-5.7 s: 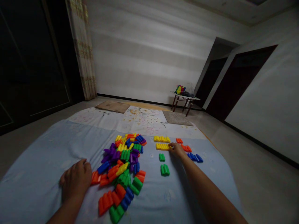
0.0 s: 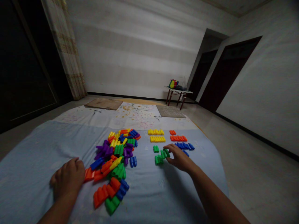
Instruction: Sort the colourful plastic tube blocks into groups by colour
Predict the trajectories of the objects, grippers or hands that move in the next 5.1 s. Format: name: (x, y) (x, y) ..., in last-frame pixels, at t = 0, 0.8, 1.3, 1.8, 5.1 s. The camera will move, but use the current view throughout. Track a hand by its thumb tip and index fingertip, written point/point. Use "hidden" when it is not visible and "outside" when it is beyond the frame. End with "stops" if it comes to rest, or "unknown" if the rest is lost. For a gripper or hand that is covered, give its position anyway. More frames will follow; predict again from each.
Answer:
yellow tube block: (116, 163) (116, 163) (118, 166) (130, 164) (138, 171)
orange tube block: (107, 167) (107, 167) (109, 166) (122, 162) (184, 134)
right hand: (169, 159)/(163, 149) (156, 157)/(152, 151) (123, 167)/(116, 165) (132, 164)/(130, 162) (186, 139)/(181, 132)

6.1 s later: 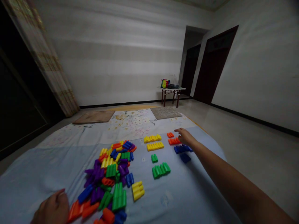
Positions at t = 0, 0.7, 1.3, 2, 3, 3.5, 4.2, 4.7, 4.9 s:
yellow tube block: (138, 190) (136, 186) (141, 194) (151, 146) stops
green tube block: (111, 170) (111, 170) (111, 170) (111, 170) (114, 174) (136, 184) (162, 152) (160, 157) (161, 157)
right hand: (179, 138)/(174, 131) (135, 196)/(133, 182) (136, 210)/(142, 188) (154, 149)/(150, 141) (114, 184)/(109, 171) (140, 195)/(136, 177) (167, 157)/(160, 149) stops

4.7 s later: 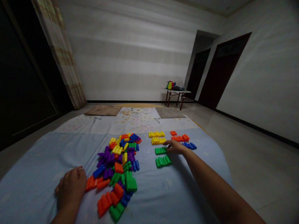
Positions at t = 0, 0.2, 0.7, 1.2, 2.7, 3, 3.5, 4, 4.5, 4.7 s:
green tube block: (131, 185) (131, 185) (130, 185) (137, 176) (140, 188) (140, 187) (156, 161) (170, 148) (168, 150) (168, 150)
green tube block: (129, 176) (129, 176) (129, 177) (130, 170) (139, 171) stops
left hand: (81, 168)/(82, 169) (81, 169)/(82, 169) (81, 170)/(82, 170) (80, 168)/(83, 167) (106, 154)/(107, 151) (88, 162)/(89, 159) (86, 168)/(90, 166) stops
right hand: (169, 152)/(163, 146) (168, 150)/(162, 144) (124, 199)/(127, 176) (141, 172)/(136, 169) (144, 193)/(133, 183) (144, 193)/(134, 185) (156, 167)/(148, 155) (173, 152)/(166, 146) (155, 158)/(150, 153) (134, 177)/(138, 166)

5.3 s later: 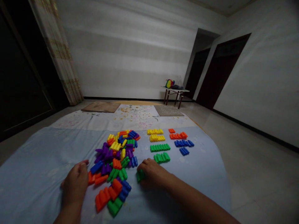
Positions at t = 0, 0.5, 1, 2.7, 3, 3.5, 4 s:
green tube block: (141, 175) (148, 149) stops
blue tube block: (125, 190) (125, 190) (125, 190) (125, 190) (125, 190) (125, 190) (132, 180)
right hand: (143, 186)/(138, 172) (149, 153)/(146, 145) (148, 153)/(144, 146) (151, 154)/(147, 145) (151, 151)/(147, 144) (135, 173)/(130, 167) (134, 186)/(131, 174)

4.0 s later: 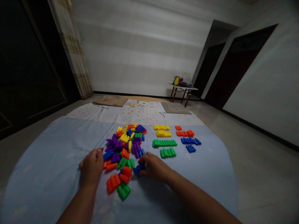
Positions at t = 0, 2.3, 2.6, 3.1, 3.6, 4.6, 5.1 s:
blue tube block: (140, 169) (195, 147) (196, 148) stops
small blue tube block: (142, 153) (142, 153) (142, 153) (142, 153) (149, 160) (175, 145) (186, 147)
right hand: (141, 174)/(138, 163) (194, 151)/(189, 146) (194, 151)/(190, 146) (147, 156)/(143, 150) (151, 166)/(146, 160) (176, 151)/(170, 141) (187, 152)/(181, 143)

